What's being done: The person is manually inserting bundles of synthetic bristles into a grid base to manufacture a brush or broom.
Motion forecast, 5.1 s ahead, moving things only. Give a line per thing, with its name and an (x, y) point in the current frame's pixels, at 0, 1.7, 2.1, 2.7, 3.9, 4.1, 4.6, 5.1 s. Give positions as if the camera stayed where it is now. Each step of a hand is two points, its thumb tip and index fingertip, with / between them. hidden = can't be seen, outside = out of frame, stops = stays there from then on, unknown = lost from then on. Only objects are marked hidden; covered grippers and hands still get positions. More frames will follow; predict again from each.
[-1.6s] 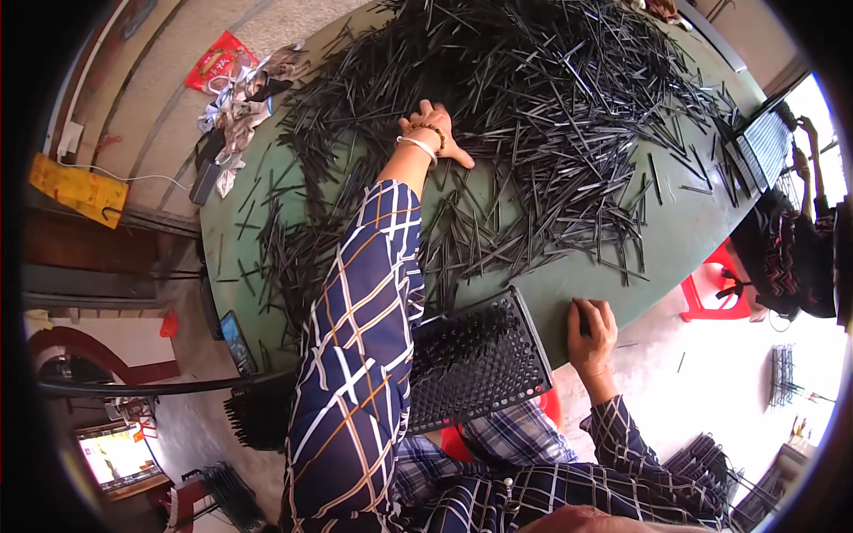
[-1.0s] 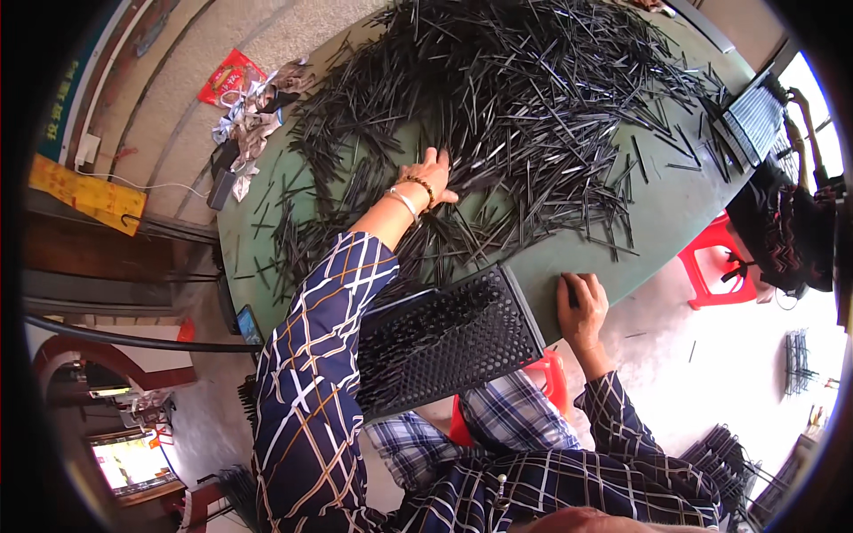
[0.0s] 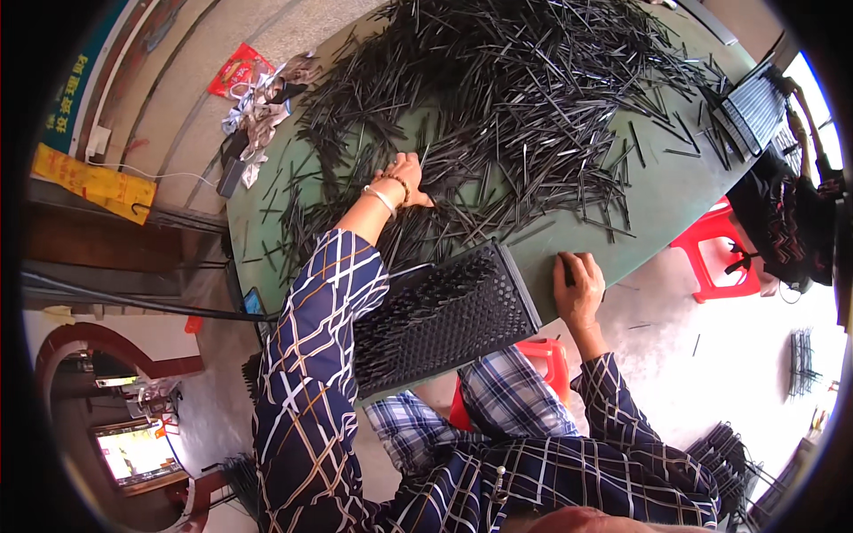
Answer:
bundle of black bristles: hidden (394, 137) (386, 121) (370, 106) (407, 125) (400, 121) (397, 134) (416, 344)
left hand: (429, 207)/(407, 160) (384, 116)/(388, 115) (401, 107)/(403, 112) (405, 117)/(391, 110) (434, 122)/(428, 120) (406, 97)/(408, 99) (380, 103)/(393, 94) (425, 335)/(432, 327)
right hand: (563, 260)/(565, 255) (567, 263)/(569, 257) (563, 262)/(564, 257) (568, 263)/(569, 258) (567, 264)/(568, 258) (564, 262)/(566, 256) (573, 229)/(573, 206) (466, 342)/(450, 316)

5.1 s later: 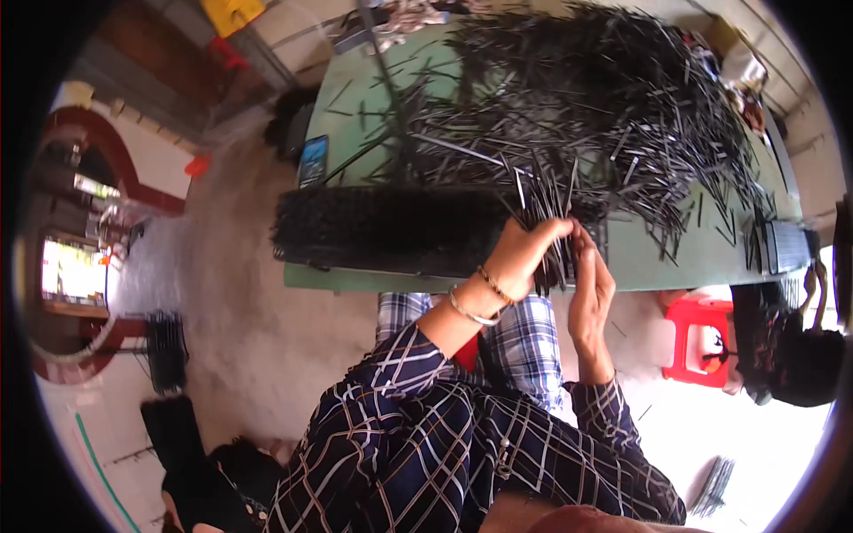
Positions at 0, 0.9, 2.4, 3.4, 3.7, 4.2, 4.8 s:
bundle of black bristles: (548, 229) (350, 299) (401, 318) (518, 313) (511, 313) (509, 314) (516, 309)
left hand: (565, 224)/(570, 222) (357, 300)/(367, 274) (415, 332)/(432, 325) (537, 312)/(545, 306) stops
right hand: (589, 246)/(574, 226) (305, 164)/(311, 164) (405, 242)/(405, 247) (561, 205)/(570, 183) (557, 204)/(564, 185) (553, 241)/(557, 232) (587, 220)/(597, 204)

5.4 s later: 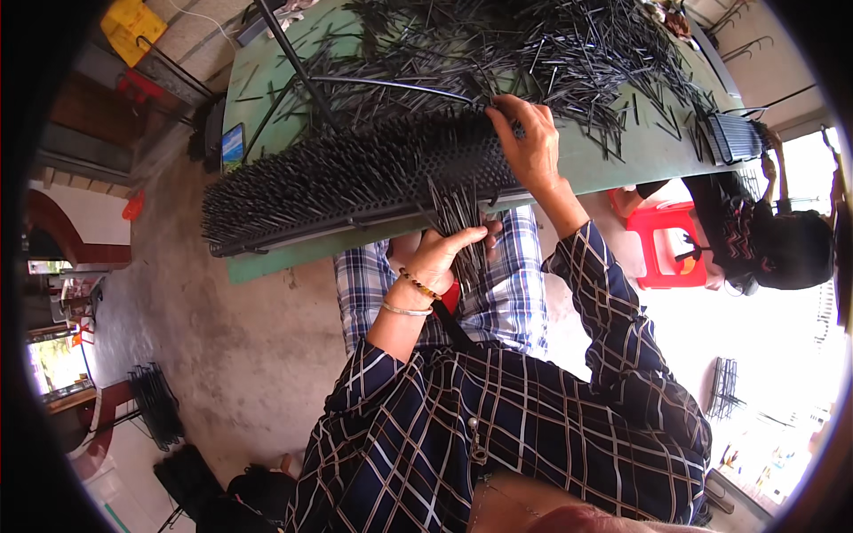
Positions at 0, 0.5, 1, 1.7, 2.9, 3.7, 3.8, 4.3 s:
right hand: (492, 115)/(497, 101) (486, 166)/(493, 154) (489, 190)/(487, 191) (498, 163)/(498, 154) (503, 120)/(507, 104) (497, 129)/(491, 105) (494, 130)/(488, 109) (488, 141)/(489, 130)

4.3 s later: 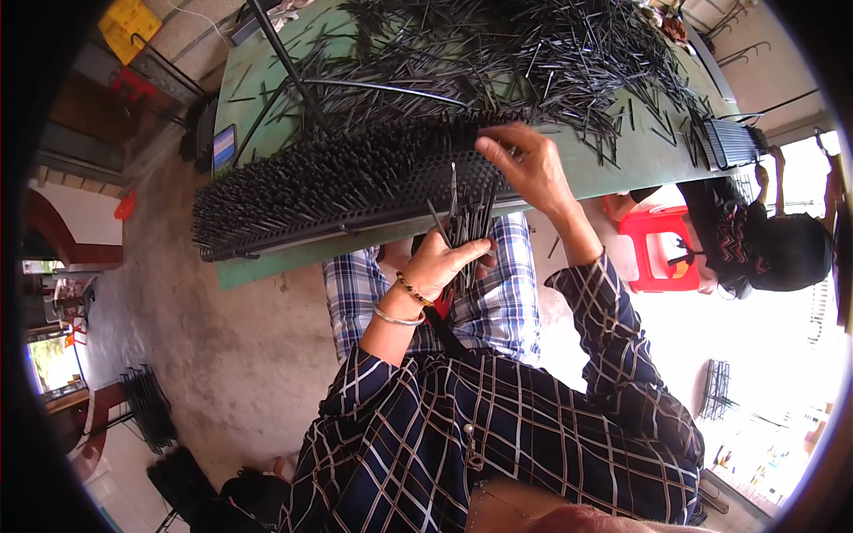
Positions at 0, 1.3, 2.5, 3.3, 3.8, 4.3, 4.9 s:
left hand: (487, 244)/(489, 233) (487, 244)/(490, 236) (486, 237)/(490, 226) (484, 232)/(488, 216) (488, 225)/(493, 215) (487, 231)/(492, 223) (489, 233)/(494, 224)
right hand: (483, 148)/(485, 135) (536, 110)/(540, 106) (508, 125)/(513, 118) (484, 175)/(493, 174) (545, 116)/(547, 111) (516, 116)/(520, 104) (515, 124)/(515, 110)

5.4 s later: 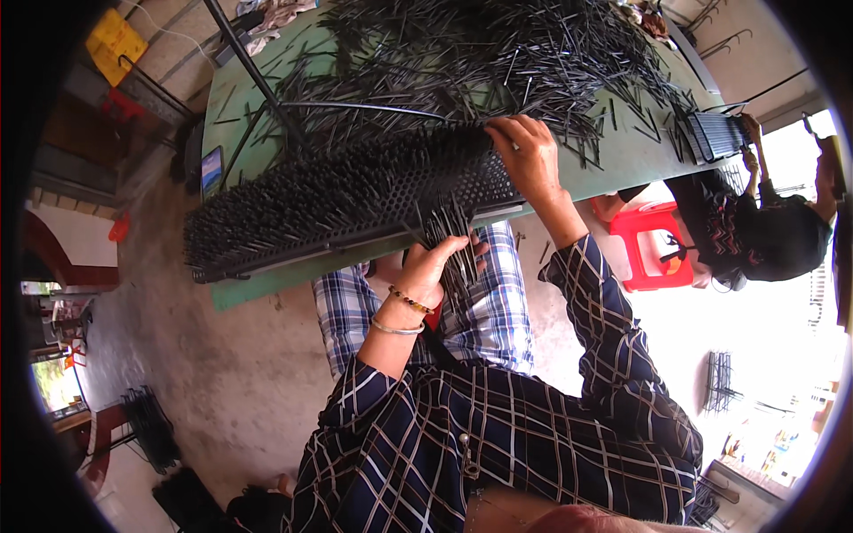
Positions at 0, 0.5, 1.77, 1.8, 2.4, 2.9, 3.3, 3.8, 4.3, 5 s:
bundle of black bristles: (450, 244) (449, 247) (455, 248) (455, 248) (458, 249) (453, 252) (453, 257) (443, 259) stops
left hand: (464, 239)/(471, 230) (466, 240)/(474, 234) (471, 242)/(483, 238) (471, 243)/(483, 238) (471, 245)/(480, 240) (472, 246)/(481, 238) (474, 261)/(478, 246) (459, 257)/(467, 245) (455, 256)/(463, 246) (460, 258)/(459, 246)
right hand: (493, 133)/(495, 123) (487, 150)/(496, 147) (508, 125)/(507, 113) (506, 127)/(504, 114) (499, 143)/(495, 126) (477, 176)/(477, 173) (461, 189)/(463, 194) (433, 127)/(437, 119) (428, 136)/(430, 125) (412, 158)/(410, 145)

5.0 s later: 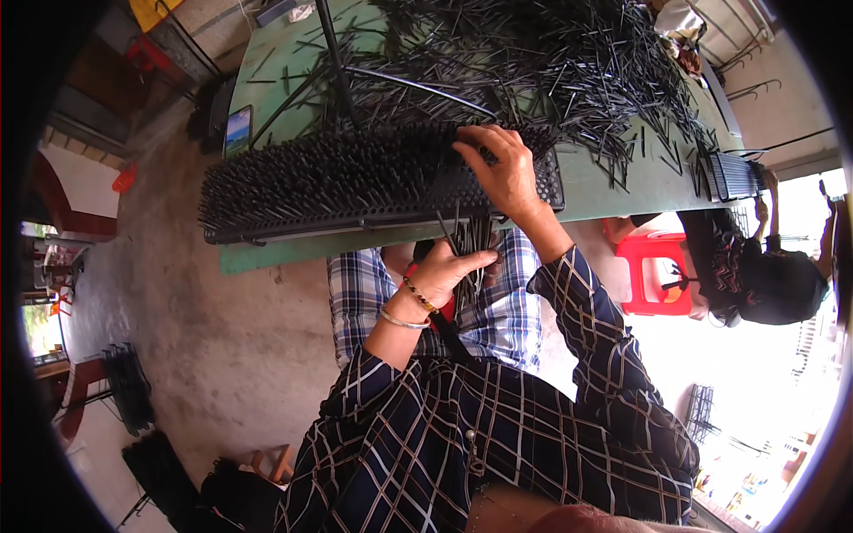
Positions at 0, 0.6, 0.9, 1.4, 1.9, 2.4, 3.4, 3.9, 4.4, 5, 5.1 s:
left hand: (495, 254)/(494, 242) (501, 256)/(498, 246) (497, 243)/(504, 241) (488, 246)/(500, 241) (487, 246)/(496, 238) (489, 239)/(496, 232) (488, 242)/(496, 235) (485, 242)/(489, 231) (480, 237)/(489, 228) (493, 237)/(497, 233) (492, 238)/(496, 230)
right hand: (463, 148)/(464, 135) (454, 202)/(458, 192) (499, 121)/(497, 122) (493, 121)/(491, 118) (472, 146)/(475, 131) (488, 206)/(491, 205) (505, 132)/(511, 120) (487, 151)/(485, 133) (491, 166)/(497, 161) (524, 153)/(522, 150) (531, 139)/(531, 133)

